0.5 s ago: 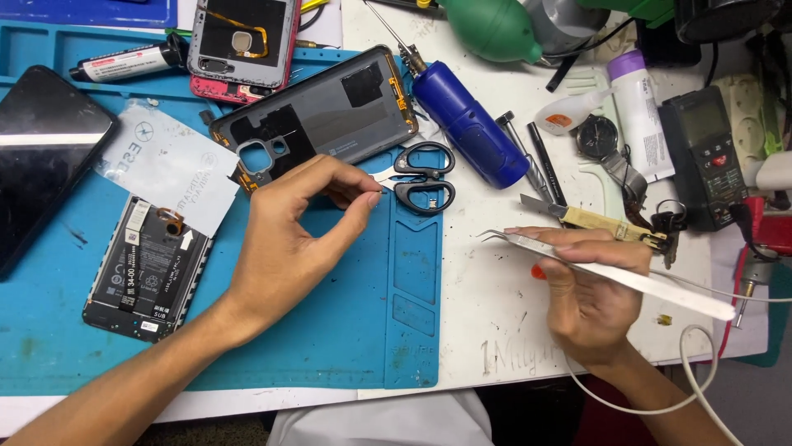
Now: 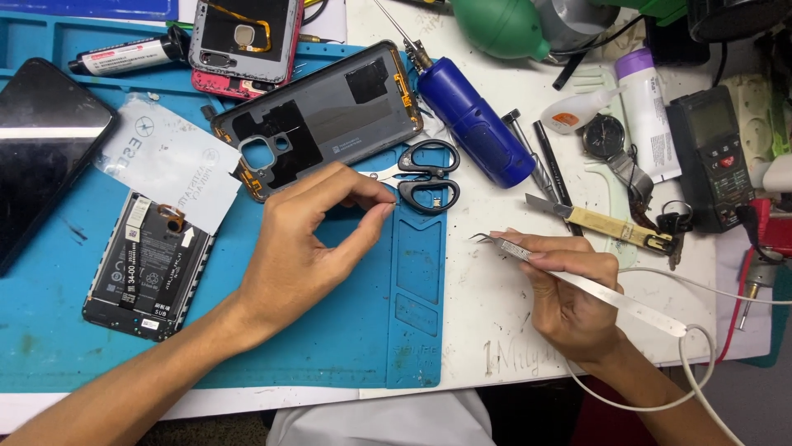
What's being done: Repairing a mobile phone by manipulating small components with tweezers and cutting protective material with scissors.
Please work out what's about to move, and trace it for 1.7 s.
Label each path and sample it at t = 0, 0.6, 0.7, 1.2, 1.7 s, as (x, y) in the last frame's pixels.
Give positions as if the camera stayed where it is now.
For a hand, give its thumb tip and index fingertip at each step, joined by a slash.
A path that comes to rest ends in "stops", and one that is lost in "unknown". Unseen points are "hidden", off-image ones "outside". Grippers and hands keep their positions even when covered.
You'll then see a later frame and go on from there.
curved metal tweezers: (582, 284) (578, 282) (579, 283) (605, 256) (590, 221)
tiny phone component: (396, 203) (397, 204) (398, 204) (403, 211) (405, 229)
left hand: (387, 204)/(388, 207) (390, 206)/(390, 208) (390, 206)/(393, 208) (397, 213)/(395, 216) (401, 233)/(403, 230)
right hand: (531, 264)/(533, 257) (525, 262)/(524, 259) (525, 263)/(526, 257) (546, 247)/(571, 240) (492, 229)/(512, 211)

